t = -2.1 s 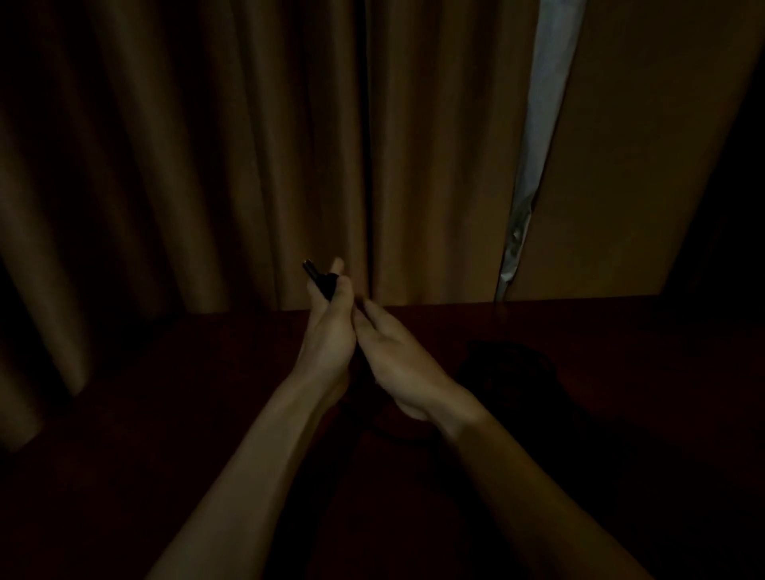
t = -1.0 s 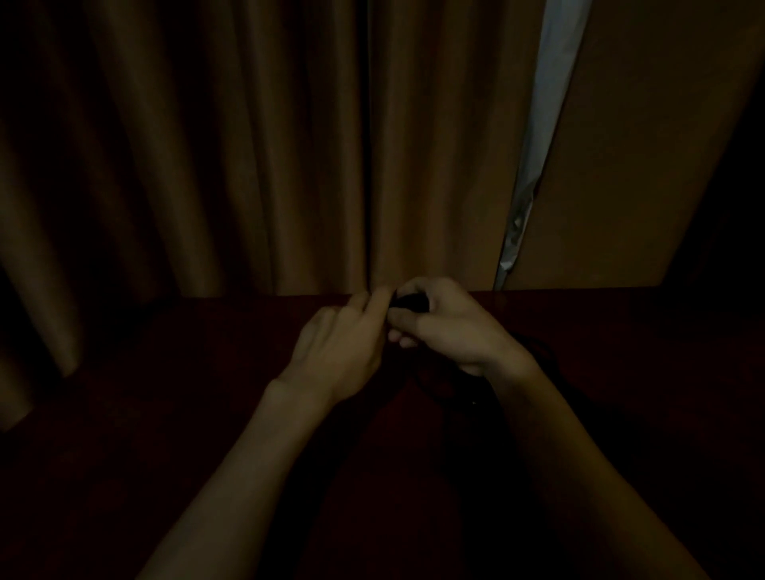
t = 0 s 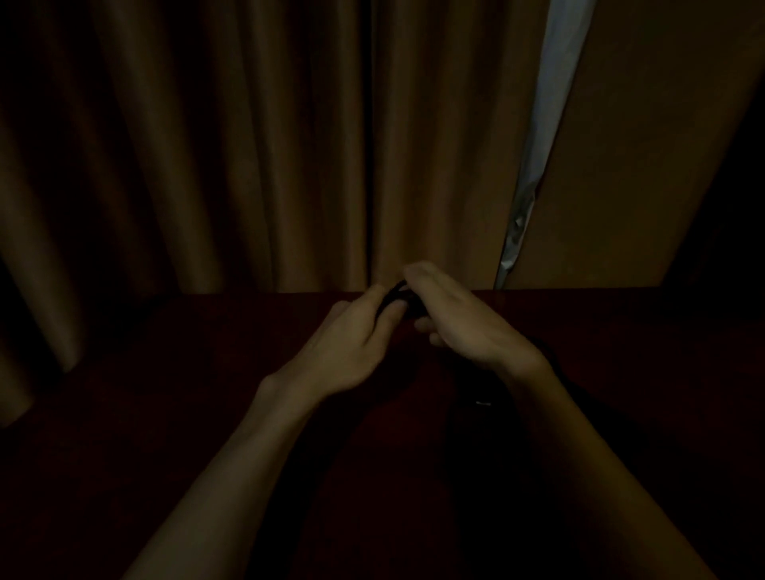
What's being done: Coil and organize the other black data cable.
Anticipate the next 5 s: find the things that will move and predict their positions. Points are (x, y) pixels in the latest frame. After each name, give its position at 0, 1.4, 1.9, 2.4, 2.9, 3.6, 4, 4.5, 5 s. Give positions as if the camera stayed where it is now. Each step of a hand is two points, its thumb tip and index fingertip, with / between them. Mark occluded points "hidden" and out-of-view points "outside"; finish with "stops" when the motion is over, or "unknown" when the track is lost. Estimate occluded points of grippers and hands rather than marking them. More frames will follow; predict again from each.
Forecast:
black data cable: (406, 299) (425, 270) (396, 282) (402, 255) (393, 289) (411, 258) (419, 265) (413, 281) (391, 267)
left hand: (401, 302)/(408, 302) (422, 305)/(422, 308) (391, 298)/(378, 298) (394, 258)/(407, 300) (398, 269)/(396, 323) (395, 290)/(403, 285) (409, 277)/(420, 295) (406, 273)/(419, 286) (384, 273)/(394, 282)
right hand: (408, 264)/(389, 279) (410, 263)/(401, 292) (423, 240)/(398, 280) (417, 249)/(394, 250) (398, 275)/(379, 290) (399, 259)/(422, 310) (435, 260)/(407, 253) (432, 262)/(424, 281) (410, 269)/(392, 288)

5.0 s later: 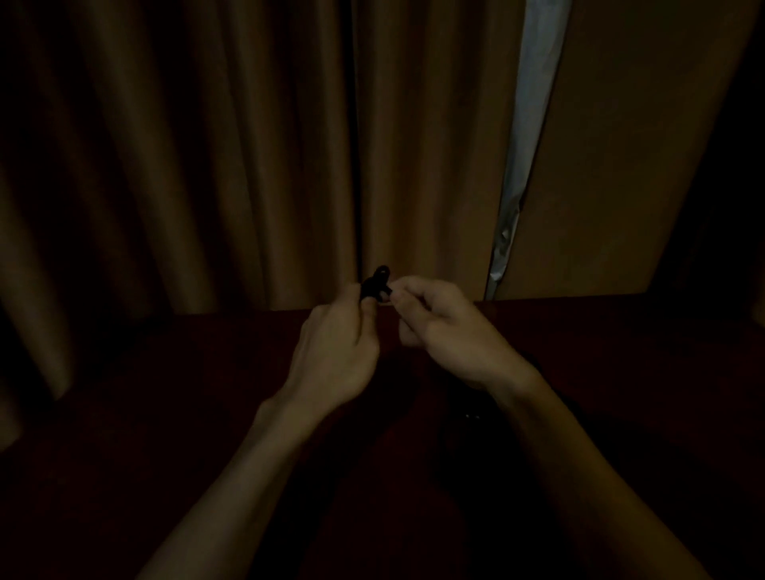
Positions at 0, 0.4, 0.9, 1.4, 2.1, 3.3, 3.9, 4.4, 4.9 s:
black data cable: (377, 286) (391, 291) (407, 273) (398, 274) (409, 277) (407, 277) (395, 282) (410, 282) (392, 287)
left hand: (370, 292)/(380, 300) (387, 289)/(399, 323) (404, 316)/(399, 293) (385, 280)/(397, 313) (397, 317)/(396, 294) (410, 324)/(400, 307) (384, 292)/(395, 322) (389, 300)/(395, 315) (382, 303)/(397, 314)
right hand: (394, 288)/(378, 307) (404, 289)/(380, 292) (393, 277)/(410, 305) (407, 282)/(397, 290) (388, 280)/(395, 306) (395, 279)/(407, 324) (396, 287)/(395, 307) (393, 289)/(390, 315) (387, 292)/(373, 310)

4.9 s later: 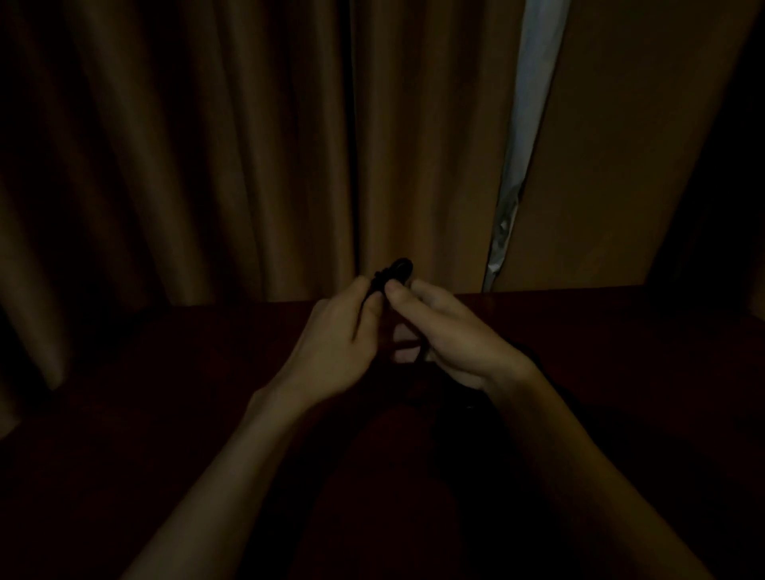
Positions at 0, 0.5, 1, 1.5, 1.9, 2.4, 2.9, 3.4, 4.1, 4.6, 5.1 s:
black data cable: (390, 276) (364, 277) (380, 290) (397, 293) (386, 304) (409, 274) (397, 286) (386, 306) (391, 283) (398, 284) (382, 300)
left hand: (379, 293)/(394, 304) (353, 286)/(370, 308) (372, 293)/(385, 315) (385, 301)/(390, 329) (385, 304)/(391, 335) (399, 311)/(397, 298) (387, 293)/(399, 320) (389, 304)/(407, 328) (385, 295)/(401, 300) (390, 282)/(404, 311) (368, 289)/(387, 327)
right hand: (385, 282)/(370, 300) (393, 297)/(383, 317) (408, 298)/(400, 324) (391, 298)/(381, 311) (396, 312)/(375, 304) (391, 280)/(411, 301) (412, 281)/(390, 282) (386, 289)/(382, 301) (383, 294)/(374, 289) (403, 291)/(387, 296) (395, 310)/(372, 299)

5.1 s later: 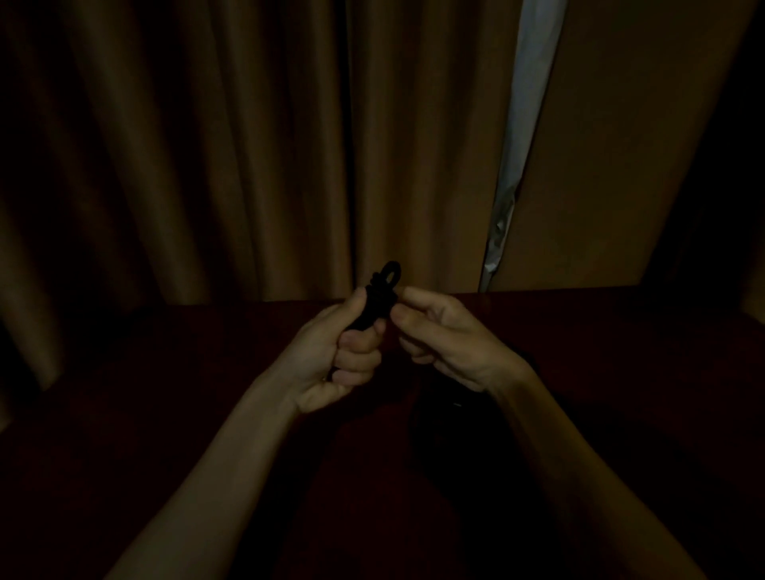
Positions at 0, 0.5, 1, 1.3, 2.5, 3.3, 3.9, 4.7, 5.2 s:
black data cable: (378, 299) (390, 293) (369, 277) (381, 295) (409, 280) (400, 288) (412, 277) (397, 291) (413, 279)
left hand: (364, 288)/(383, 327) (375, 282)/(394, 301) (365, 289)/(376, 306) (372, 289)/(386, 315) (399, 315)/(394, 295) (403, 305)/(401, 331) (416, 331)/(412, 298) (392, 302)/(403, 326) (394, 306)/(400, 297)
right hand: (390, 309)/(367, 299) (392, 293)/(412, 316) (386, 303)/(386, 324) (399, 297)/(396, 313) (385, 281)/(387, 298) (402, 296)/(387, 311) (393, 276)/(410, 304) (406, 298)/(376, 296) (392, 284)/(387, 293)

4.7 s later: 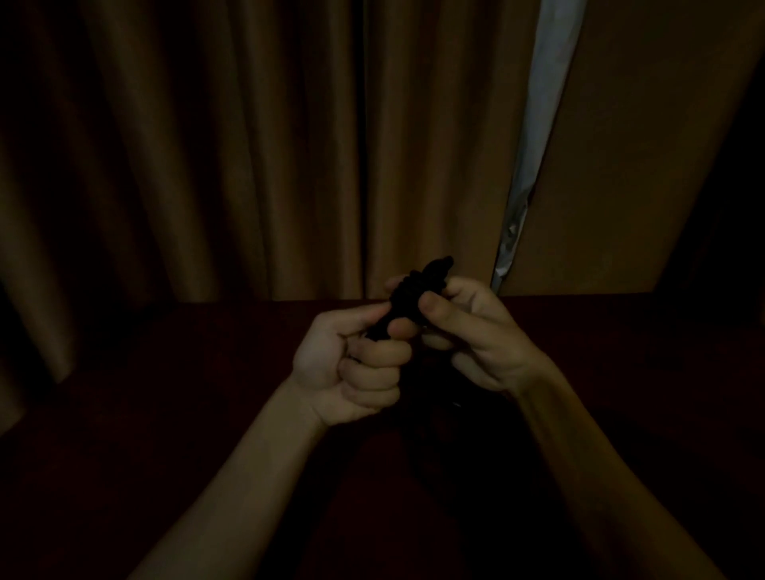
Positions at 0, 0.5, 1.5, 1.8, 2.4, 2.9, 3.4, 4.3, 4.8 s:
black data cable: (412, 294) (427, 282) (334, 269) (359, 267) (380, 272) (420, 289) (411, 290) (422, 275) (448, 292)
left hand: (407, 305)/(418, 329) (407, 308)/(413, 299) (324, 281)/(346, 293) (350, 278)/(370, 297) (372, 285)/(378, 293) (403, 278)/(422, 311) (392, 282)/(420, 329) (398, 314)/(400, 294) unknown
right hand: (422, 301)/(389, 298) (406, 286)/(401, 295) (407, 343)/(433, 368) (406, 346)/(401, 331) (418, 296)/(417, 331) (418, 312)/(403, 306) (401, 310)/(403, 317) (394, 279)/(391, 292) (444, 313)/(408, 289)

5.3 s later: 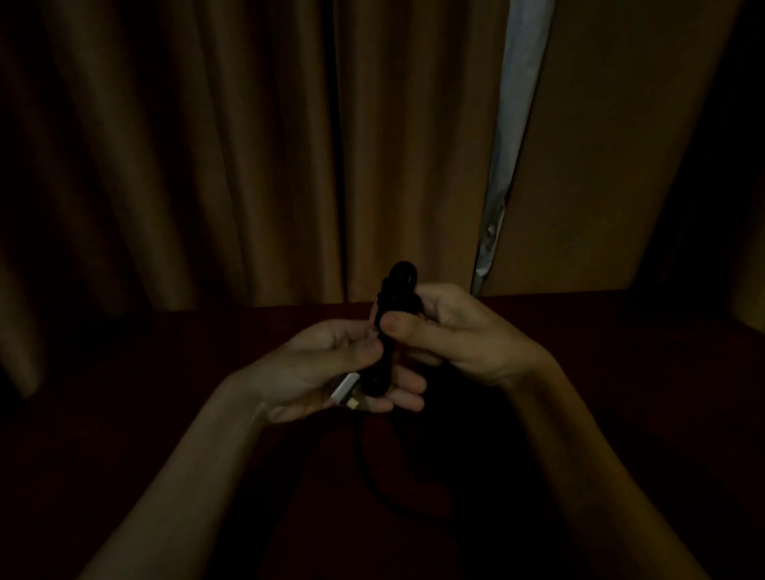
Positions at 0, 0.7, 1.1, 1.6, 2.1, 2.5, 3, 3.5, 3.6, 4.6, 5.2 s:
black data cable: (396, 307) (389, 263) (402, 286) (408, 267) (382, 264) (402, 274) (399, 266) (380, 275) (385, 279) (406, 271) (402, 267)
left hand: (393, 344)/(400, 345) (365, 298)/(368, 314) (385, 300)/(390, 331) (402, 302)/(382, 270) (364, 292)/(373, 313) (391, 307)/(395, 326) (391, 314)/(382, 294) (355, 288)/(373, 314) (363, 293)/(387, 316) (377, 293)/(379, 288) (369, 277)/(389, 304)
right hand: (379, 319)/(379, 337) (379, 275)/(375, 287) (397, 305)/(365, 280) (400, 281)/(385, 273) (391, 278)/(376, 291) (396, 307)/(379, 290) (387, 286)/(386, 291) (381, 296)/(374, 304) (375, 299)/(361, 290) (389, 292)/(387, 304) (379, 289)/(375, 310)

